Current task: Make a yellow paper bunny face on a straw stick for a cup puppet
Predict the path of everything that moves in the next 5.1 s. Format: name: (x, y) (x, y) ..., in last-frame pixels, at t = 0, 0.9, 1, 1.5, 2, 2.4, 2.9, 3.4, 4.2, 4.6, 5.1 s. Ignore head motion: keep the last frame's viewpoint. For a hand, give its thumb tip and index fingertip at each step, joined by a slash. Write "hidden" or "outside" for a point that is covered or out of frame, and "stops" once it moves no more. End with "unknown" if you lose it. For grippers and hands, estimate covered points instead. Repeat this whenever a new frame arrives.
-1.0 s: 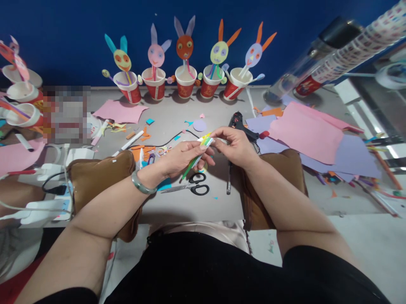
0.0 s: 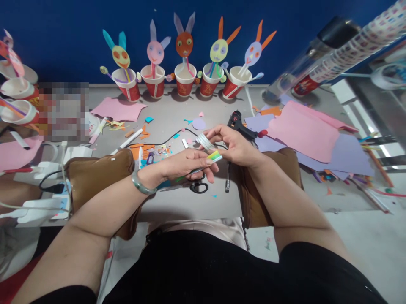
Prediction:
bundle of colored straws: (198, 167) (194, 171) (192, 170) (189, 173) (187, 172) (188, 173) (191, 179) (192, 181) (187, 163) (186, 151) (188, 151)
roll of clear tape: (206, 143) (202, 141) (198, 143) (199, 152) (197, 146) (198, 146) (198, 149) (201, 152) (206, 137) (205, 138) (212, 135)
left hand: (219, 160)/(217, 171) (218, 163)/(223, 166) (219, 162)/(221, 165) (219, 169)/(209, 170) (206, 166)/(210, 168) (215, 168)/(209, 174) (216, 178)/(205, 183) (212, 183)/(204, 188) (202, 154)/(204, 157) (196, 141)/(199, 144) (199, 135)/(201, 136)
right hand: (207, 152)/(208, 140) (206, 149)/(210, 146) (207, 150)/(206, 145) (203, 167)/(202, 147) (201, 155)/(203, 150) (199, 151)/(205, 150) (201, 141)/(203, 152) (196, 145)/(207, 154) (205, 144)/(211, 145) (205, 150)/(211, 144) (212, 145)/(214, 136)

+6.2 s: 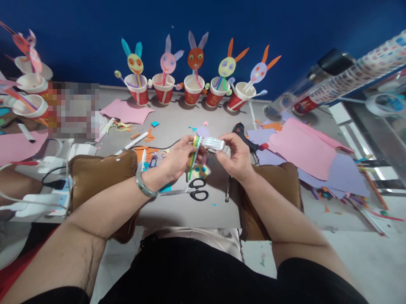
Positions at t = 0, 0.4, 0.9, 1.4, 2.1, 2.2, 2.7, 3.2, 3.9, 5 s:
bundle of colored straws: (193, 157) (190, 157) (186, 158) (184, 158) (177, 147) (176, 146) (177, 146) (177, 145) (191, 164) (186, 150)
roll of clear tape: (213, 144) (212, 147) (206, 143) (204, 145) (190, 123) (189, 121) (188, 119) (189, 117) (213, 145) (199, 122)
black-handled scissors: (188, 191) (188, 191) (188, 191) (188, 191) (188, 191) (189, 191) (210, 155) (206, 153) (225, 143) (201, 158)
left hand: (199, 149)/(199, 141) (202, 140)/(198, 145) (198, 137)/(193, 143) (195, 136)/(190, 140) (183, 116)/(175, 125) (182, 115)/(174, 125) (178, 119)/(172, 125) (178, 120)/(172, 124) (206, 140)/(197, 144) (183, 121)/(179, 130)
right hand: (216, 152)/(217, 144) (214, 152)/(213, 146) (205, 149)/(207, 145) (206, 149)/(214, 141) (199, 190)/(199, 188) (201, 191)/(201, 189) (219, 167)/(214, 166) (210, 166)/(208, 166) (213, 148)/(225, 144) (199, 170)/(206, 174)

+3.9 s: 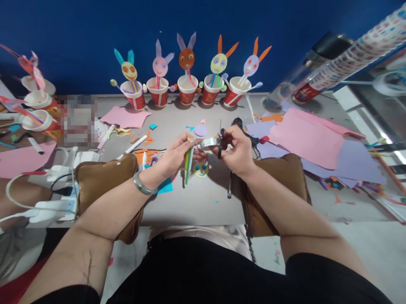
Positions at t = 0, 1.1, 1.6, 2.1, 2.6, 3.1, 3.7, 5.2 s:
bundle of colored straws: (188, 163) (183, 149) (184, 148) (189, 152) (189, 152) (184, 151) (165, 136) (179, 187)
roll of clear tape: (210, 143) (193, 121) (194, 123) (200, 127) (199, 126) hidden hidden (183, 121)
black-handled scissors: (221, 139) (199, 156) (198, 154) (199, 150) (199, 150) (216, 136) (219, 134) (219, 148)
left hand: (201, 138)/(193, 143) (177, 122)/(175, 131) (179, 123)/(176, 129) (186, 129)/(184, 137) (184, 128)/(182, 136) (181, 124)/(177, 131) (149, 106)/(155, 118) (211, 190)/(198, 188)
right hand: (210, 146)/(222, 141) (196, 168)/(205, 172) (194, 165)/(202, 169) (194, 162)/(200, 167) (194, 160)/(203, 168) (205, 144)/(217, 148) (223, 143)/(227, 140) (180, 128)/(187, 126)

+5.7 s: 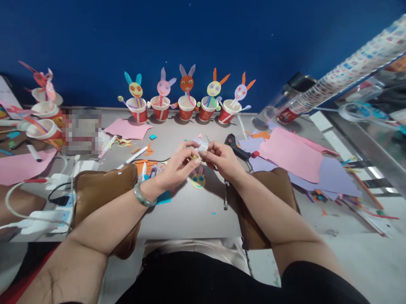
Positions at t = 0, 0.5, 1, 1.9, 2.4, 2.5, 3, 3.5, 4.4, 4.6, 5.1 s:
bundle of colored straws: (188, 160) (190, 162) (191, 166) (190, 164) (184, 174) (183, 174) (179, 172) (179, 175) (185, 168) (186, 168) (188, 171)
roll of clear tape: (202, 147) (203, 148) (206, 151) (203, 152) (203, 152) (202, 153) (199, 156) (198, 158) (242, 163) stops
left hand: (202, 160)/(199, 164) (201, 161)/(199, 164) (202, 165)/(201, 167) (202, 161)/(197, 167) (200, 155)/(193, 162) (199, 153)/(191, 159) (191, 149)/(188, 153) (195, 152)/(189, 156) (196, 148)/(189, 154) (194, 148)/(190, 155) (198, 153)/(194, 157)
right hand: (199, 151)/(206, 153) (199, 154)/(208, 151) (207, 145)/(208, 148) (207, 144)/(207, 147) (207, 151)/(206, 150) (207, 151)/(205, 151) (204, 154)/(199, 149) (197, 156)/(202, 156) (243, 158)/(244, 155) (210, 152)/(213, 151) (191, 152)/(196, 153)

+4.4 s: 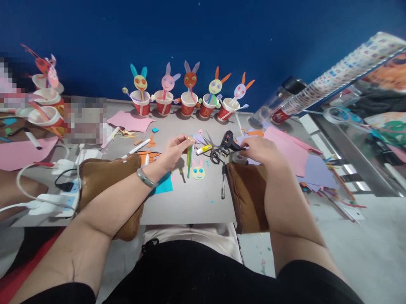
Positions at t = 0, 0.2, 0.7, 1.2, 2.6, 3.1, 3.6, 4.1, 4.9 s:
bundle of colored straws: (189, 158) (190, 158) (191, 161) (194, 165) (192, 149) stops
right hand: (240, 152)/(241, 150) (211, 145)/(214, 144) (195, 143)/(198, 145) (197, 145)/(199, 147) (189, 153)/(196, 158) stops

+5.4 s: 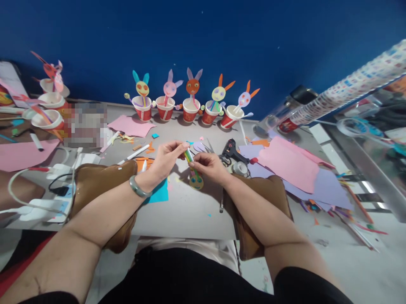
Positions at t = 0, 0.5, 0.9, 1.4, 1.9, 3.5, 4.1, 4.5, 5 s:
bundle of colored straws: (189, 158) (188, 158) (188, 159) (191, 167) (180, 210) (174, 213) (174, 212) (174, 209) (173, 207)
red paper cup: outside outside outside outside (403, 57) hidden outside outside (316, 76)
left hand: (192, 144)/(188, 150) (191, 142)/(189, 147) (190, 141)/(188, 148) (197, 150)/(192, 157) (194, 203)/(197, 199) (184, 208)/(188, 205) (185, 208)/(188, 205) (184, 200)/(190, 202) (183, 193)/(187, 195)
right hand: (187, 164)/(193, 166) (188, 162)/(192, 165) (188, 165)/(192, 167) (198, 161)/(201, 158) outside unknown

